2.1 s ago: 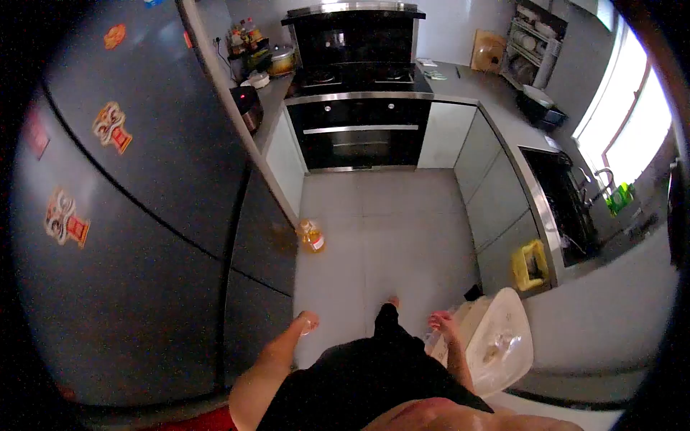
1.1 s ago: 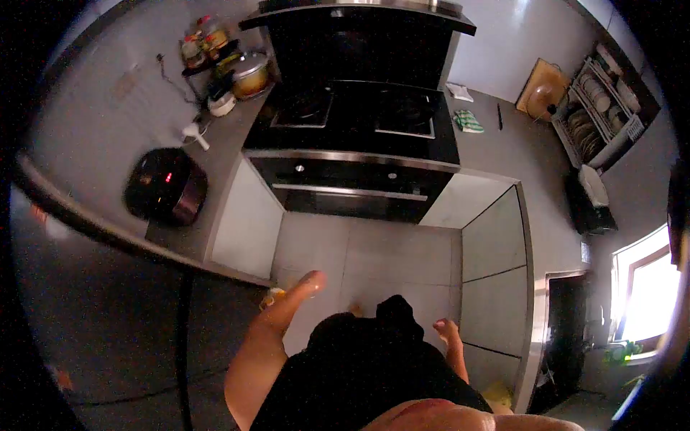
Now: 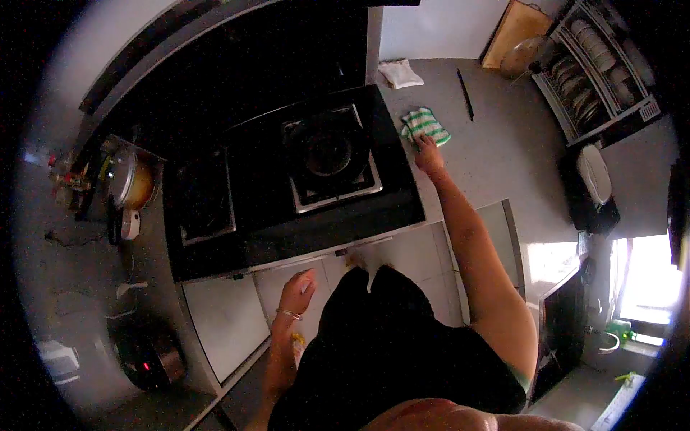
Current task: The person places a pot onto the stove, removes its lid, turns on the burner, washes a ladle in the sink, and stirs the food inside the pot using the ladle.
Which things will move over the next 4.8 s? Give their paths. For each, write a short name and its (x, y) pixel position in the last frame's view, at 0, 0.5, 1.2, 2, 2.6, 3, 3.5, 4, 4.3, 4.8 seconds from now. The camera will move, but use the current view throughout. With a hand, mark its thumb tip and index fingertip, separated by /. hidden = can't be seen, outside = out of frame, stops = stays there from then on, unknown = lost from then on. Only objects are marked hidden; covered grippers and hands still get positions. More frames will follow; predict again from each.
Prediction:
stained pressure cooker pot: (138, 183) (138, 183) (138, 183) (138, 183) (138, 183) (139, 184) (135, 189) (138, 191) (137, 200) (176, 207)
metal pressure cooker lid with black handle: (121, 178) (121, 178) (121, 178) (121, 178) (121, 178) (122, 174) (118, 180) (121, 182) (119, 194) (152, 193)
left hand: (315, 283)/(313, 272) (331, 262)/(330, 251) (350, 296)/(344, 289) (209, 333)/(207, 326) (121, 258)/(119, 253) (117, 222)/(119, 225) (120, 221)/(129, 216) (130, 219)/(138, 210) (135, 236)/(141, 224) (168, 275)/(173, 264)
right hand: (420, 155)/(415, 138) (419, 141)/(416, 131) (409, 159)/(404, 151) (247, 309)/(245, 306) (226, 253)/(225, 251) (208, 245)/(210, 243) (186, 248)/(189, 245) (195, 257)/(196, 253) (213, 265)/(213, 260) (288, 292)/(285, 285)

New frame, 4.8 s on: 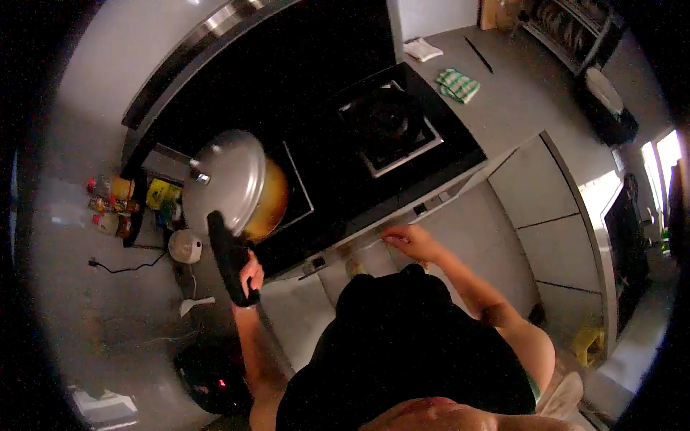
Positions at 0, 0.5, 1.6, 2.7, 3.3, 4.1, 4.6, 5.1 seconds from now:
stained pressure cooker pot: (250, 196) (370, 123) (387, 109) (383, 110) (385, 110) (383, 119) (378, 106) (377, 100)
metal pressure cooker lid with black handle: (224, 183) (355, 100) (381, 84) (379, 85) (380, 87) (375, 85) (394, 56) (517, 88)
left hand: (248, 267)/(253, 256) (370, 168)/(365, 172) (405, 140)/(408, 139) (393, 152)/(402, 155) (407, 148)/(417, 159) (405, 151)/(413, 160) (407, 153)/(413, 159) (385, 181)/(388, 182)
right hand: (389, 241)/(384, 236) (486, 253)/(483, 249) (471, 166)/(463, 165) (408, 163)/(415, 137) (452, 135)/(441, 111) (431, 123)/(432, 114) (460, 100)/(463, 99) (543, 151)/(547, 151)

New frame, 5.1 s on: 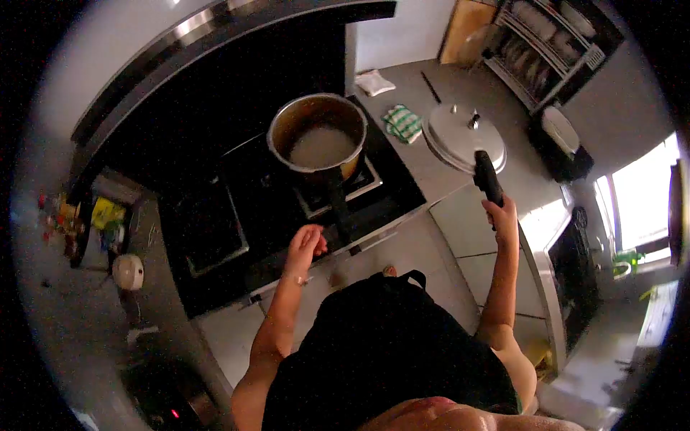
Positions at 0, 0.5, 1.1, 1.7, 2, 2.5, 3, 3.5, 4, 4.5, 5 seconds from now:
metal pressure cooker lid with black handle: (466, 137) (502, 174) (486, 113) (477, 109) (474, 112) stops
left hand: (318, 230)/(322, 230) (366, 255)/(370, 254) (438, 199)/(437, 201) (435, 196)/(433, 198) (434, 193)/(432, 195) (346, 185)/(337, 185) (342, 180)/(358, 191) (332, 217)/(339, 219) (319, 382)/(326, 379) (318, 382)/(322, 378) (331, 368)/(330, 364)
right hand: (485, 202)/(490, 202) (507, 224)/(511, 228) (499, 146)/(500, 148) (491, 141)/(493, 144) (489, 143)/(491, 145) (487, 146)/(491, 144) (466, 168)/(464, 164) (427, 237)/(424, 235) (363, 244)/(347, 250) (360, 247)/(357, 252) (447, 292)/(454, 294)

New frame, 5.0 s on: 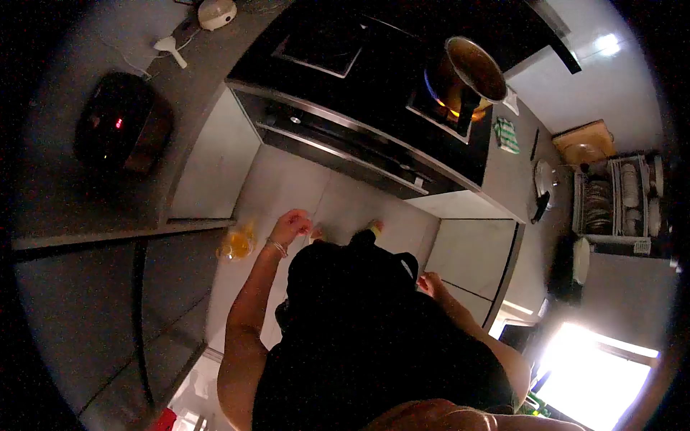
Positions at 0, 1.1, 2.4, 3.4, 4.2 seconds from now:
left hand: (306, 218)/(308, 215) (386, 219)/(387, 221) (491, 204)/(487, 199) (513, 204)/(509, 199) (494, 215)/(493, 210)
right hand: (420, 272)/(424, 279) (436, 288)/(433, 288) (517, 219)/(513, 217) (576, 212)/(576, 208) (557, 204)/(554, 202)

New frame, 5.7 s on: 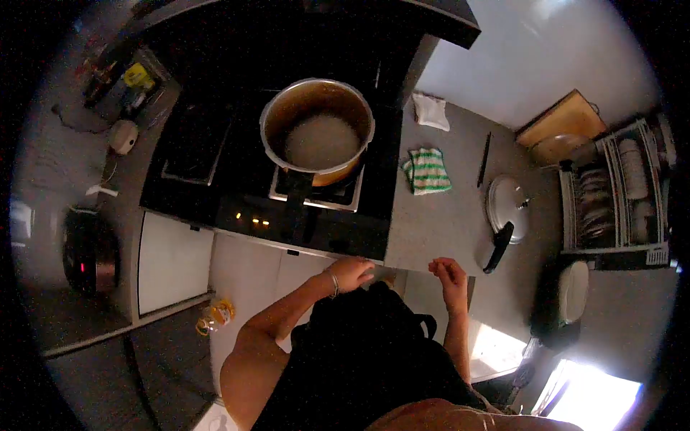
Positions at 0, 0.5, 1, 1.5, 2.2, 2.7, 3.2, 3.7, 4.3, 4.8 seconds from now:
left hand: (372, 276)/(371, 268) (375, 273)/(377, 264) (372, 276)/(371, 269) (370, 278)/(370, 270) (369, 280)/(369, 271) (368, 281)/(368, 272) (376, 280)/(378, 271) (404, 321)/(408, 313) (458, 406)/(459, 400) (462, 428)/(464, 424)
right hand: (440, 266)/(435, 262) (435, 268)/(431, 264) (430, 268)/(426, 264) (428, 270)/(425, 267) (429, 273)/(425, 270) (428, 273)/(425, 270) (427, 276)/(424, 273) (466, 344)/(468, 340) outside outside

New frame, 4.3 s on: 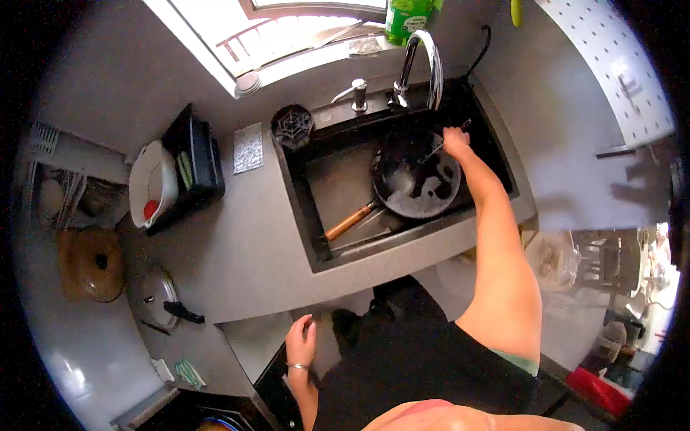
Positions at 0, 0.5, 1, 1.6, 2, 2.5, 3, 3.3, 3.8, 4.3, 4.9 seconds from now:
long-handled metal ladle (spatula): (423, 161) (443, 172) (420, 201) (420, 201) (424, 185) (422, 177) (419, 179) (423, 158) (459, 137) (483, 150) (403, 184)
left hand: (311, 325)/(308, 318) (356, 283)/(353, 274) (424, 223)/(428, 228) (373, 238)/(372, 252) (378, 230)/(374, 239) (382, 218)/(377, 228) (378, 216)/(372, 222) (390, 173)/(387, 166) (412, 140)/(410, 137) (398, 152)/(395, 146) (349, 221)/(342, 222)
right hand: (449, 142)/(447, 136) (485, 170)/(482, 165) (444, 244)/(445, 226) (408, 113)/(409, 100) (390, 105)/(393, 107) (404, 117)/(401, 106) (407, 125)/(404, 136) (439, 116)/(429, 120) (500, 129)/(490, 130) (525, 148)/(516, 146) (404, 142)/(402, 146)

